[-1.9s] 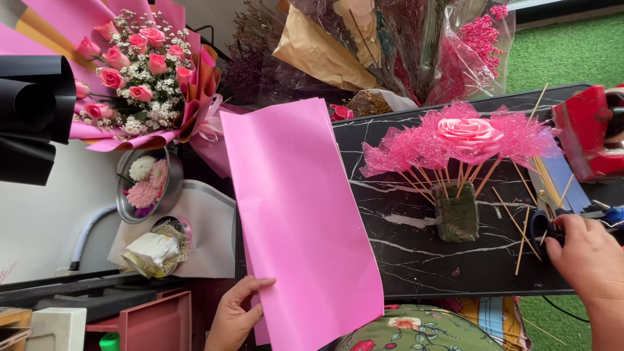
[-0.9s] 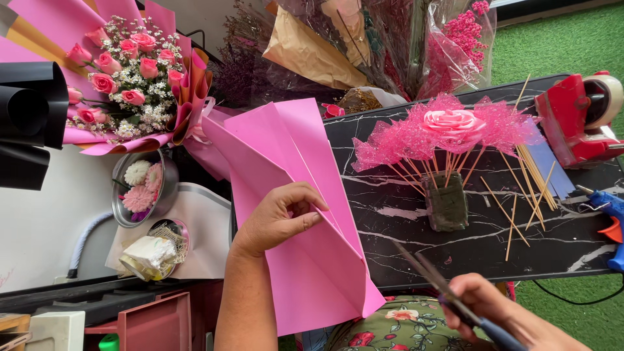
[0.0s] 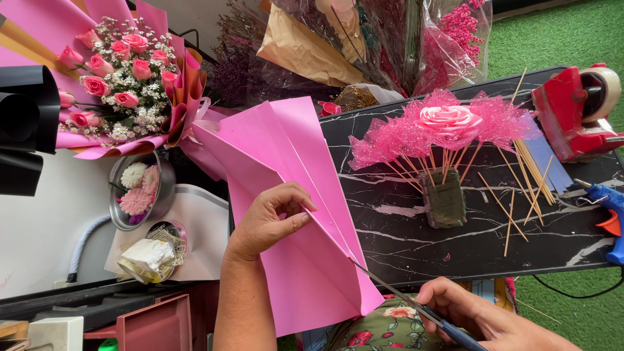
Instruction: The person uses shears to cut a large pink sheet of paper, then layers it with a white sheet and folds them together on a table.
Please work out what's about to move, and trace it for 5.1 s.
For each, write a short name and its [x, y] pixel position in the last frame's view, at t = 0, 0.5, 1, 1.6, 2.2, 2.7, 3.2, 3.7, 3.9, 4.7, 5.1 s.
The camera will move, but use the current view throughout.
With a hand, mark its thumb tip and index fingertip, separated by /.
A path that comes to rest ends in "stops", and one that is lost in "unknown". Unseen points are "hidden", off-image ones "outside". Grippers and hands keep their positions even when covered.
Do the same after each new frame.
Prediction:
large folded pink paper sheet: [288, 208] [292, 204] [299, 205] [297, 205] [293, 201] [294, 198] [290, 197] [291, 196] [289, 196] [304, 180] [311, 191]
dark blue-handled shears: [429, 314] [448, 304] [452, 296] [454, 299] [450, 302] [447, 301] [444, 300] [446, 301] [443, 299] [533, 287] [517, 285]
left hand: [310, 216]/[313, 212] [332, 215]/[336, 213] [344, 223]/[348, 225] [345, 227]/[350, 228] [342, 229]/[347, 230] [344, 231]/[347, 232] [341, 232]/[342, 233] [341, 233]/[344, 234] [340, 233]/[342, 234] [358, 217]/[368, 208] [363, 227]/[377, 221]
right hand: [434, 342]/[418, 308] [469, 339]/[434, 297] [473, 325]/[440, 291] [467, 324]/[443, 296] [460, 318]/[440, 298] [460, 335]/[440, 299] [461, 331]/[439, 299] [465, 330]/[441, 298] [462, 331]/[438, 297] [570, 328]/[518, 277] [564, 314]/[497, 284]

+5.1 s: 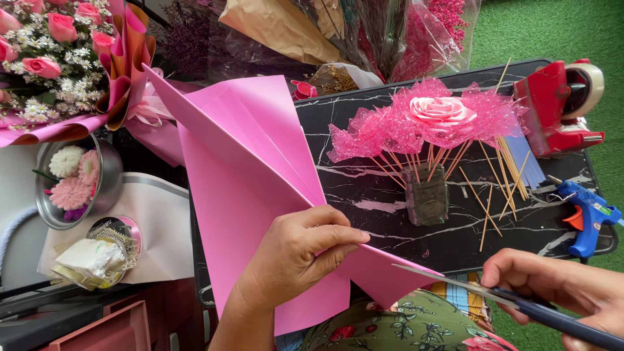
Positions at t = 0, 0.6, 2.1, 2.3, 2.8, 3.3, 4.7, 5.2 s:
large folded pink paper sheet: [291, 200] [283, 206] [274, 211] [270, 207] [276, 208] [275, 205] [273, 206] [279, 205]
dark blue-handled shears: [512, 300] [502, 302] [472, 294] [473, 297] [468, 297] [468, 292] [460, 280] [455, 282]
left hand: [353, 242]/[369, 237] [335, 244]/[348, 243] [344, 252]/[354, 250] [341, 254]/[351, 252] [345, 259]/[354, 254] [329, 244]/[333, 218] [327, 245]/[330, 246] [335, 247]/[339, 246]
right hand: [571, 343]/[485, 293] outside/[475, 297] [511, 335]/[465, 287] [503, 338]/[461, 291] [500, 336]/[453, 291] [471, 313]/[454, 289] [493, 327]/[461, 266] [462, 321]/[427, 221]

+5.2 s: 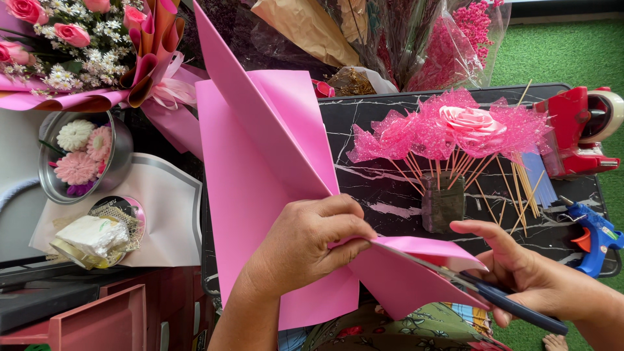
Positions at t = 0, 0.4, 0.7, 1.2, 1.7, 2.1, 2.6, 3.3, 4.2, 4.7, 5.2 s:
large folded pink paper sheet: [317, 193] [338, 213] [364, 220] [361, 221] [371, 231] [378, 235] [367, 239] [390, 247] [395, 243] [384, 251] [388, 259]
dark blue-handled shears: [478, 287] [500, 273] [510, 283] [504, 293] [504, 293] [491, 288] [504, 289] [515, 301] [499, 300] [510, 298] [502, 311]
left hand: [371, 239]/[375, 238] [351, 211]/[351, 211] [354, 219]/[359, 216] [370, 242]/[373, 241] [372, 244]/[373, 243] [376, 245]/[377, 244] [358, 228]/[358, 228] [380, 249]/[379, 251] [388, 256]/[385, 255] [369, 235]/[367, 233] [372, 249]/[365, 249]
right hand: [484, 325]/[452, 225] [516, 313]/[477, 215] [554, 327]/[474, 213] [538, 338]/[463, 221] [534, 335]/[459, 227] [499, 321]/[466, 232] [515, 320]/[489, 212] outside/[487, 203] [530, 338]/[476, 208] [535, 339]/[508, 215] [539, 346]/[515, 217]

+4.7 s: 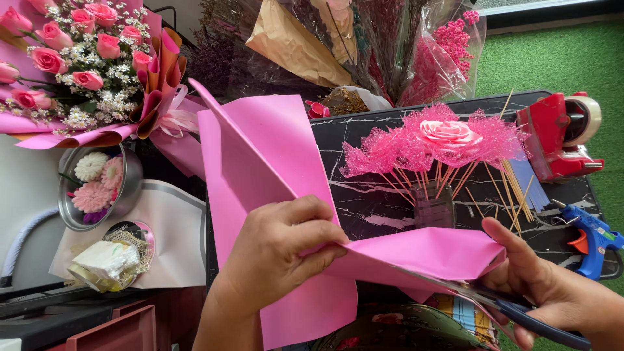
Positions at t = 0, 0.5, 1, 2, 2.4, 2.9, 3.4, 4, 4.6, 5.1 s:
large folded pink paper sheet: [361, 258] [364, 266] [365, 280] [381, 281] [368, 279] [380, 283] [388, 294] [404, 292] [404, 292] [410, 294]
dark blue-handled shears: [492, 300] [490, 314] [488, 315] [479, 312] [487, 309] [499, 315] [489, 317] [480, 321] [483, 321] [490, 317]
left hand: [346, 245]/[346, 242] [348, 257]/[343, 257] [354, 268]/[347, 270] [372, 275]/[365, 274] [352, 282]/[353, 237] [357, 267]/[348, 267] [360, 277]/[354, 276] [374, 290]/[361, 284] [371, 292]/[367, 256] [356, 277]/[346, 273]
right hand: [517, 339]/[488, 220] [526, 348]/[497, 221] [534, 350]/[478, 223] [507, 350]/[451, 236] [509, 348]/[467, 238] outside/[472, 233] outside/[463, 243] outside/[451, 251] outside/[460, 257] outside/[463, 247]

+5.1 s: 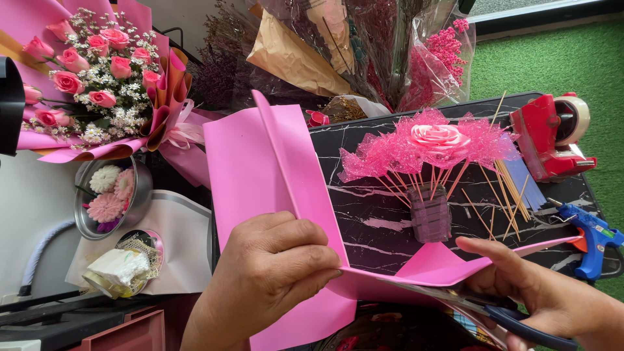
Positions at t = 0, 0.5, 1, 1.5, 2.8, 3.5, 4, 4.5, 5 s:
large folded pink paper sheet: [395, 281] [402, 282] [402, 283] [397, 283] [386, 286] [383, 291] [378, 286] stops
dark blue-handled shears: [483, 309] [472, 313] [470, 314] [460, 308] [458, 304] [453, 309] [447, 304] [448, 302] [440, 306]
left hand: [345, 266]/[337, 264] [355, 276]/[346, 269] [356, 280]/[345, 278] [346, 276]/[338, 254] [335, 271]/[332, 267] [328, 276]/[321, 276] [328, 273]/[318, 272] [303, 270]/[297, 271] [313, 275]/[306, 273]
right hand: [509, 344]/[457, 243] [496, 345]/[444, 252] [500, 344]/[448, 260] [481, 343]/[444, 262] [477, 343]/[441, 259] [478, 341]/[423, 253] [469, 339]/[433, 263] [476, 337]/[430, 254] [465, 337]/[412, 253]

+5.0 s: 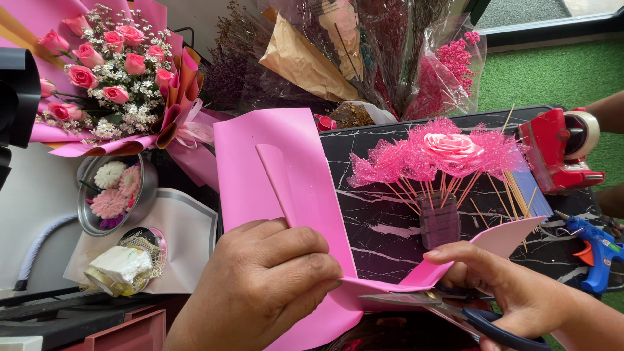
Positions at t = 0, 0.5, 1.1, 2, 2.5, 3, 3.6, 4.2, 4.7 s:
large folded pink paper sheet: [402, 290] [404, 287] [407, 286] [420, 289] [423, 287] [405, 290] [411, 286] [407, 316] [393, 322]
dark blue-handled shears: [456, 312] [453, 307] [446, 307] [460, 309] [452, 307] [459, 301] [470, 292] [468, 316] [460, 321]
left hand: [339, 276]/[331, 274] [344, 274]/[336, 272] [345, 272]/[337, 270] [343, 265]/[334, 264] [347, 264]/[338, 265] [282, 245]/[280, 174] [307, 236]/[303, 233] [315, 267]/[312, 256] [313, 275]/[307, 268]
right hand: [484, 344]/[427, 259] [476, 344]/[442, 272] [464, 340]/[416, 263] [485, 338]/[424, 253] [476, 343]/[416, 264] [456, 314]/[428, 262] [491, 321]/[439, 246] [466, 334]/[422, 265] [468, 340]/[420, 266]

